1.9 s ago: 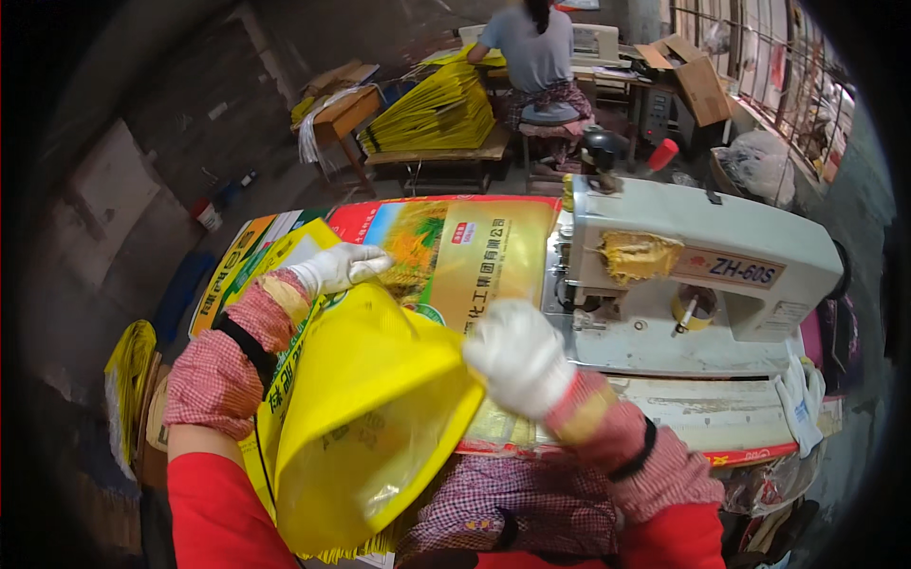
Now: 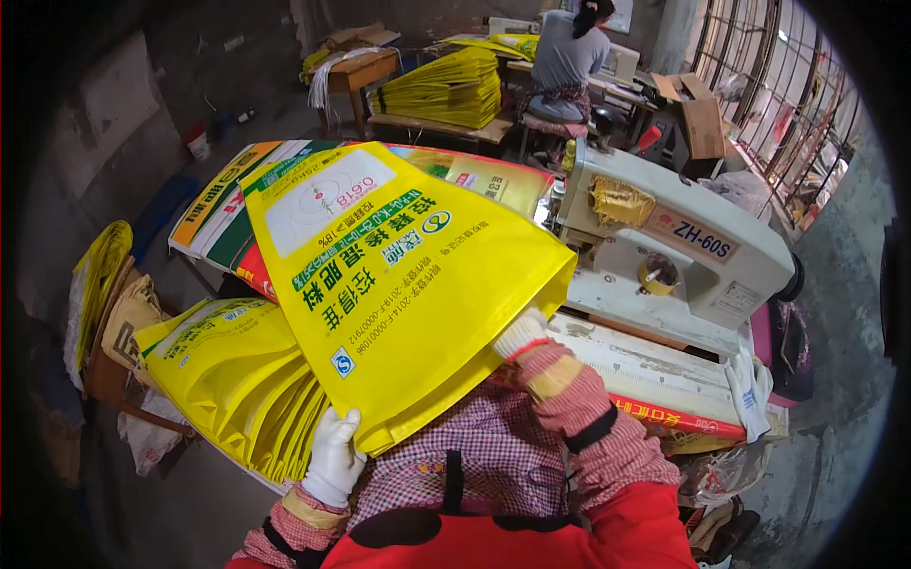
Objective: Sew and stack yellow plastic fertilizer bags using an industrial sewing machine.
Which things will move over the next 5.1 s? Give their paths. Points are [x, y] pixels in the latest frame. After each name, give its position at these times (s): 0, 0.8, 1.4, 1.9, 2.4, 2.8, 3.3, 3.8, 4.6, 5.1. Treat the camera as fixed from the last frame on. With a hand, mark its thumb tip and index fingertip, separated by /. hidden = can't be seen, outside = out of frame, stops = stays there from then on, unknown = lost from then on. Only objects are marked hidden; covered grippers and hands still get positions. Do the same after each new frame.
yellow printed fertilizer bag: [399, 284] [307, 296] [301, 247] [187, 332] [228, 357] [217, 336] stops
left hand: [365, 429]/[363, 405] [333, 451]/[343, 434] [245, 281]/[251, 265] [222, 441]/[239, 454] [260, 452]/[250, 448] [251, 454]/[221, 443] [249, 414]/[249, 399] [421, 357]/[425, 318] [438, 353]/[443, 301] [451, 362]/[453, 305]
right hand: [479, 325]/[484, 306] [516, 381]/[483, 375] [444, 306]/[449, 284] [313, 303]/[319, 307] [358, 340]/[354, 326] [405, 400]/[393, 381] [658, 384]/[664, 373] [665, 380]/[669, 372] [668, 383]/[674, 375] [672, 387]/[675, 379]

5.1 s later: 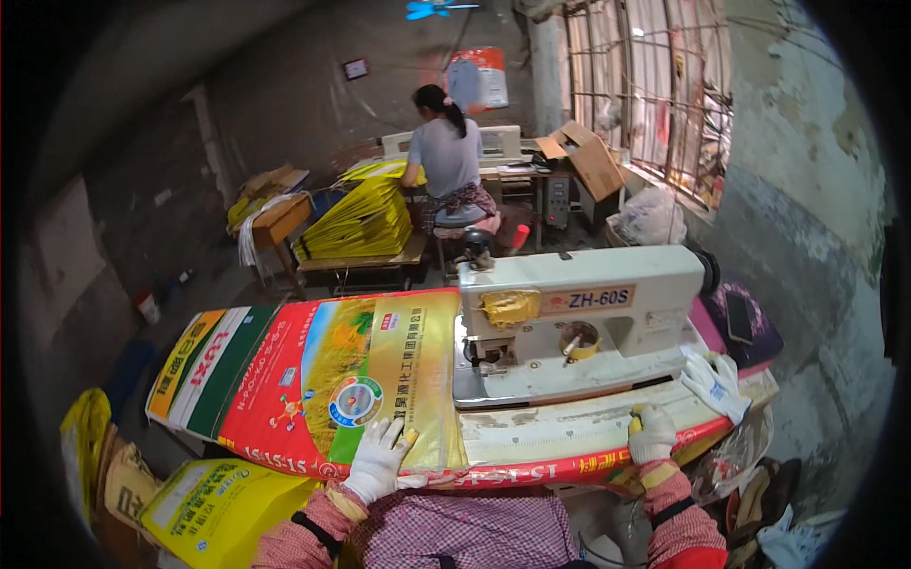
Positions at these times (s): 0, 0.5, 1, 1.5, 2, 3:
left hand: [424, 480]/[409, 434] [425, 485]/[438, 446] [420, 492]/[435, 464] [424, 499]/[437, 471] [426, 492]/[440, 463] [440, 480]/[457, 461]
right hand: [637, 421]/[637, 414] [620, 440]/[615, 428] [613, 470]/[601, 450] [602, 459]/[589, 442] [576, 452]/[563, 435] [522, 456]/[514, 446]

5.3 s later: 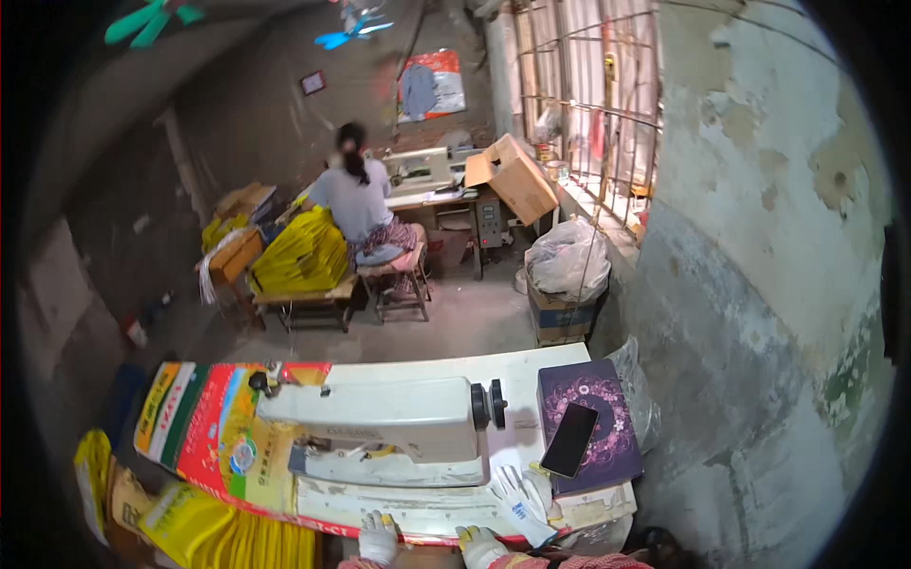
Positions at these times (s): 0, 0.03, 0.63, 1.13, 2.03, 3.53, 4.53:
left hand: [410, 549]/[383, 514] [411, 549]/[383, 515] [429, 558]/[422, 547] outside outside unknown
right hand: [466, 548]/[463, 530] [467, 548]/[462, 530] [472, 544]/[468, 527] [476, 539]/[476, 518] [477, 538]/[480, 502] [213, 512]/[231, 510] outside

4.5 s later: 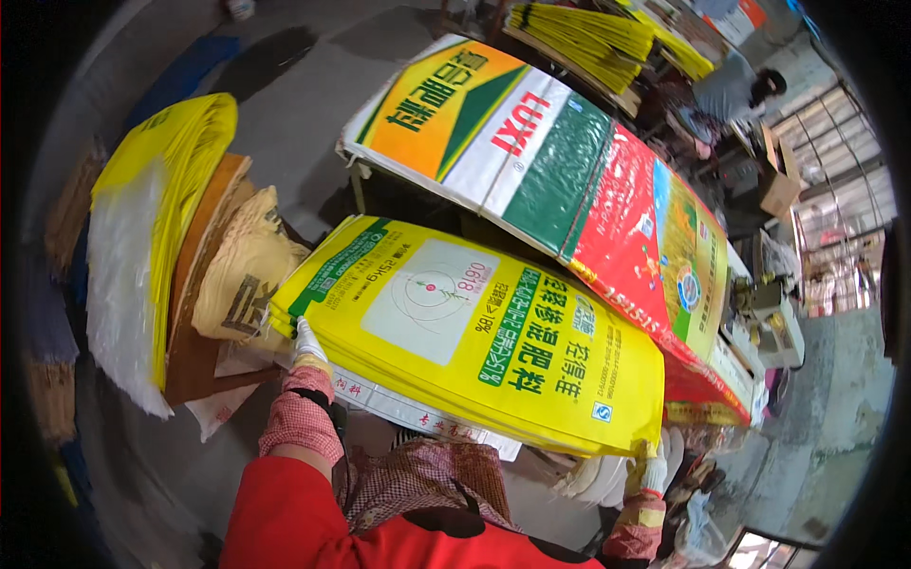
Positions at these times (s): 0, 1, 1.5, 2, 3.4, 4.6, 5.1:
yellow printed fertilizer bag: [498, 327] [514, 340] [630, 336] stops
stack of yellow fertilizer bags: [484, 349] [488, 353] [503, 351] stops
left hand: [309, 317]/[321, 324] [311, 306]/[322, 308] [297, 315]/[280, 320] [492, 478]/[507, 464] [701, 319]/[710, 312] [714, 305]/[718, 294] [717, 302]/[711, 286]
right hand: [656, 446]/[658, 436] [627, 443]/[624, 436] [632, 457]/[627, 452] [544, 464]/[541, 460] [586, 411]/[578, 406] [548, 387]/[544, 382] [554, 366]/[545, 364]

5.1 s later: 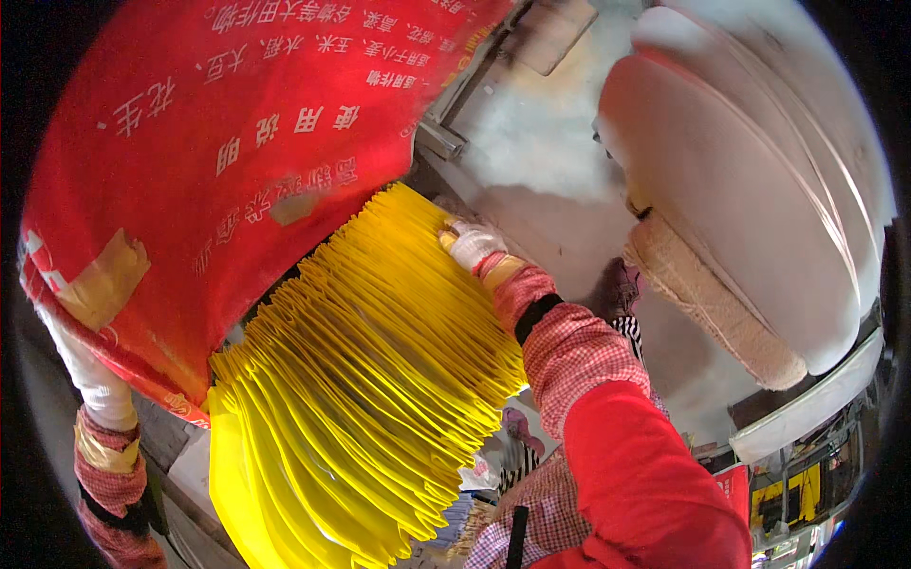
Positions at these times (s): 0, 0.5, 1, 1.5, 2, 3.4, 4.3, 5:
left hand: [54, 295]/[64, 250] [55, 334]/[63, 292] [56, 334]/[73, 284] [54, 341]/[70, 291] [63, 315]/[78, 269] [51, 255]/[48, 208] unknown
right hand: [439, 236]/[450, 225] [426, 227]/[448, 230] [492, 261]/[499, 261] [462, 235]/[466, 225] [445, 236]/[466, 234] [439, 354]/[432, 337] [394, 363]/[405, 340] [437, 416]/[443, 381]

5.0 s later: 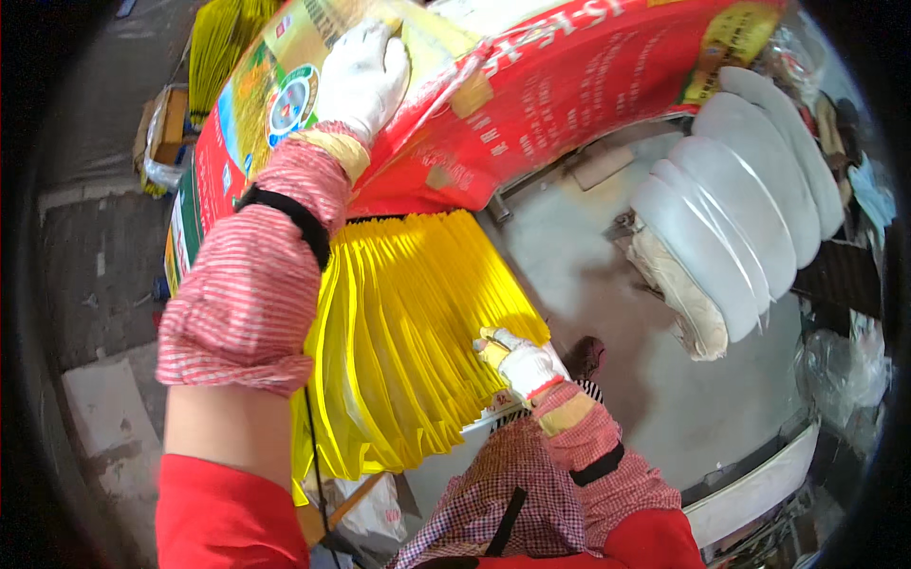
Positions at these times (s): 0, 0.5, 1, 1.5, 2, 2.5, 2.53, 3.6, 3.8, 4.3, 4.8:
yellow printed fertilizer bag: [274, 393] [274, 393] [274, 393] [274, 393] [274, 393] [274, 393] [274, 393] [256, 344] [262, 342] [292, 290] [300, 289]
stack of yellow fertilizer bags: [406, 334] [406, 334] [406, 334] [406, 334] [406, 334] [406, 334] [406, 334] [382, 334] [385, 332] [392, 329] [395, 334]
left hand: [400, 42]/[397, 27] outside [431, 514]/[435, 503] [412, 534]/[421, 523] [295, 532]/[299, 521] [216, 447]/[197, 430] [218, 444]/[200, 433] [261, 464]/[266, 441] [273, 461]/[275, 447] [278, 418]/[320, 437] [306, 443]/[340, 475]
right hand: [482, 352]/[487, 335] [440, 343]/[436, 328] [404, 328]/[405, 354] [359, 331]/[381, 332] [360, 327]/[365, 328] [459, 427]/[458, 396] [456, 434]/[456, 403] [375, 467]/[391, 444] [372, 466]/[387, 442] [367, 460]/[382, 437] [357, 464]/[379, 433]

